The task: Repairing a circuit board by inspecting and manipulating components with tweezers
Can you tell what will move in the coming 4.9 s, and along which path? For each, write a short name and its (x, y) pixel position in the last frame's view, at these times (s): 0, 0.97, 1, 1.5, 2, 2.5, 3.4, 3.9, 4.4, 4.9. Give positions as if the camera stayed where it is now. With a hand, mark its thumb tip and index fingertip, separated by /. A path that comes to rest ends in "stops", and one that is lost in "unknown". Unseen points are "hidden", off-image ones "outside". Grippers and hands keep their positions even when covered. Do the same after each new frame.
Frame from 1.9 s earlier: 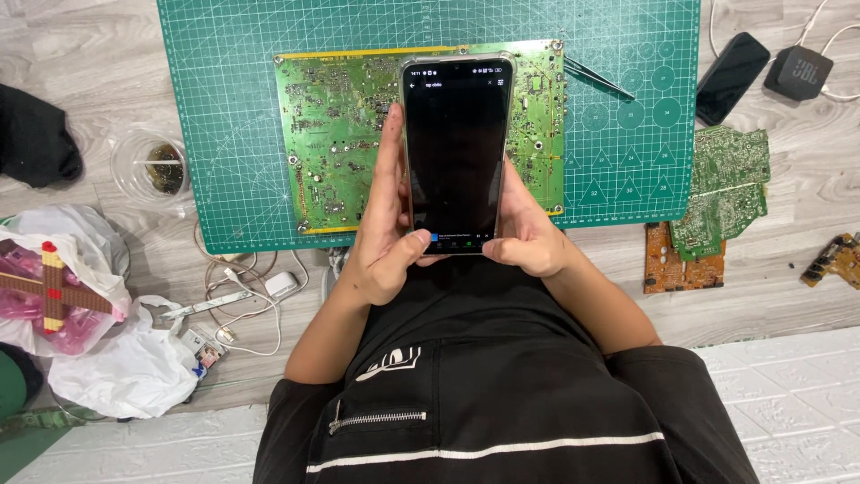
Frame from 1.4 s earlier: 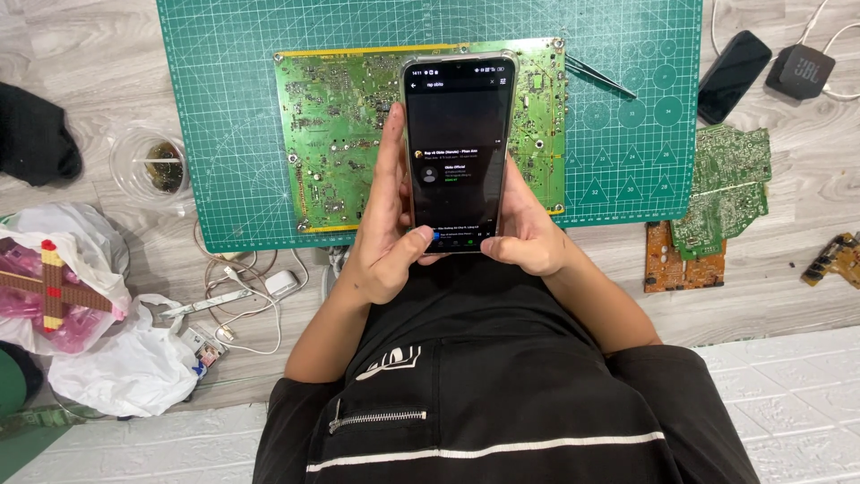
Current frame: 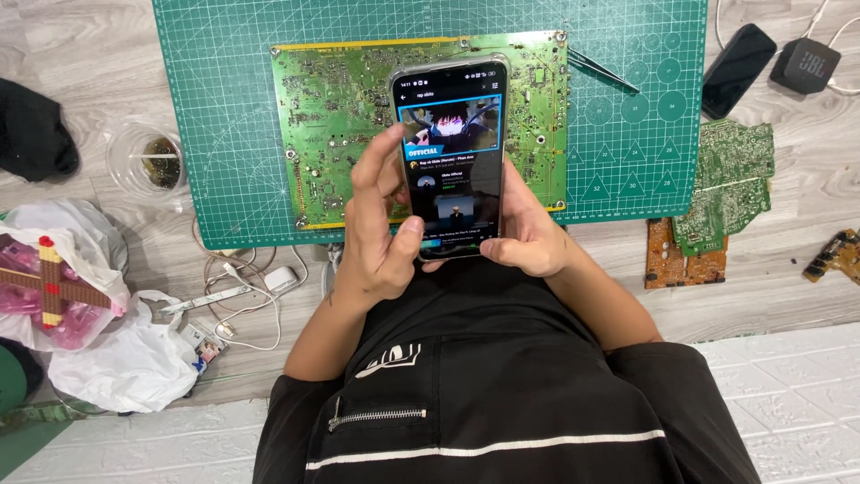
smartphone in a clear case: (453, 159) (639, 129) (643, 128) (687, 121) (678, 96) (662, 72) hidden hidden hidden hidden
left hand: (423, 223)/(397, 123) (173, 183)/(71, 146) (174, 177)/(77, 141) (211, 150)/(158, 108) (224, 139)/(173, 99) (222, 138)/(173, 98) (225, 136)/(172, 97) (225, 135)/(171, 95) (220, 135)/(165, 95) (193, 139)/(134, 103)

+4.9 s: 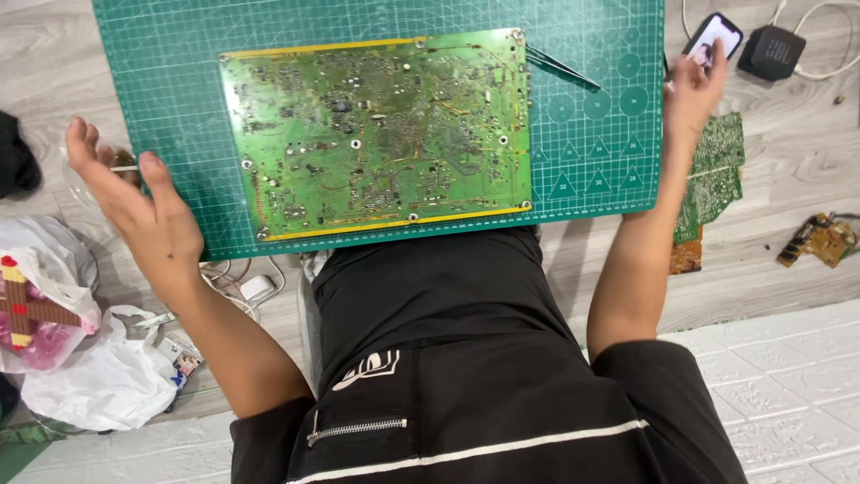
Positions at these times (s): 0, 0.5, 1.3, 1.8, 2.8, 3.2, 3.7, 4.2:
thin copper wire: hidden hidden hidden (391, 177) (385, 179) (388, 178) (391, 171) (392, 154)
left hand: (150, 158)/(82, 123) (165, 161)/(168, 171) (264, 194)/(249, 162) (271, 173)/(268, 166) (253, 181)/(273, 186) (249, 180)/(268, 184) (248, 169)/(266, 172) (251, 106)/(269, 112)
right hand: (675, 61)/(715, 37) (688, 101)/(666, 54) (631, 115)/(651, 70) (537, 156)/(544, 104) (487, 226)/(529, 108) (485, 226)/(525, 110) (487, 223)/(515, 121) (488, 222)/(517, 121)

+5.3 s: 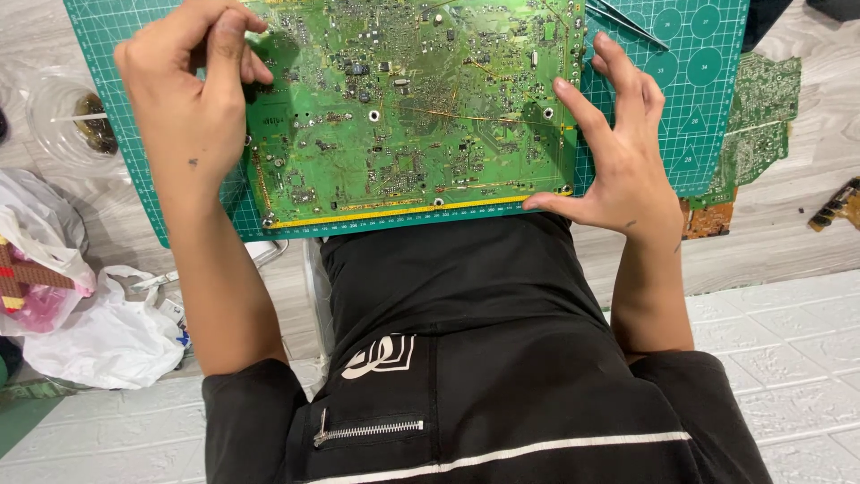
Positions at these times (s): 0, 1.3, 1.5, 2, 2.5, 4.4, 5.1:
thin copper wire: (430, 113) (442, 116) (439, 116) (442, 120) (449, 122) hidden (419, 145)
left hand: (243, 13)/(260, 23) (231, 7)/(250, 17) (229, 3)/(253, 19) (226, 13)/(247, 24) (227, 11)/(247, 25) (357, 107)/(354, 88) (360, 108)/(360, 89)
right hand: (510, 200)/(551, 81) (508, 33)/(476, 8) (610, 120)/(559, 107) (588, 155)/(551, 130) (522, 119)/(493, 92) unknown

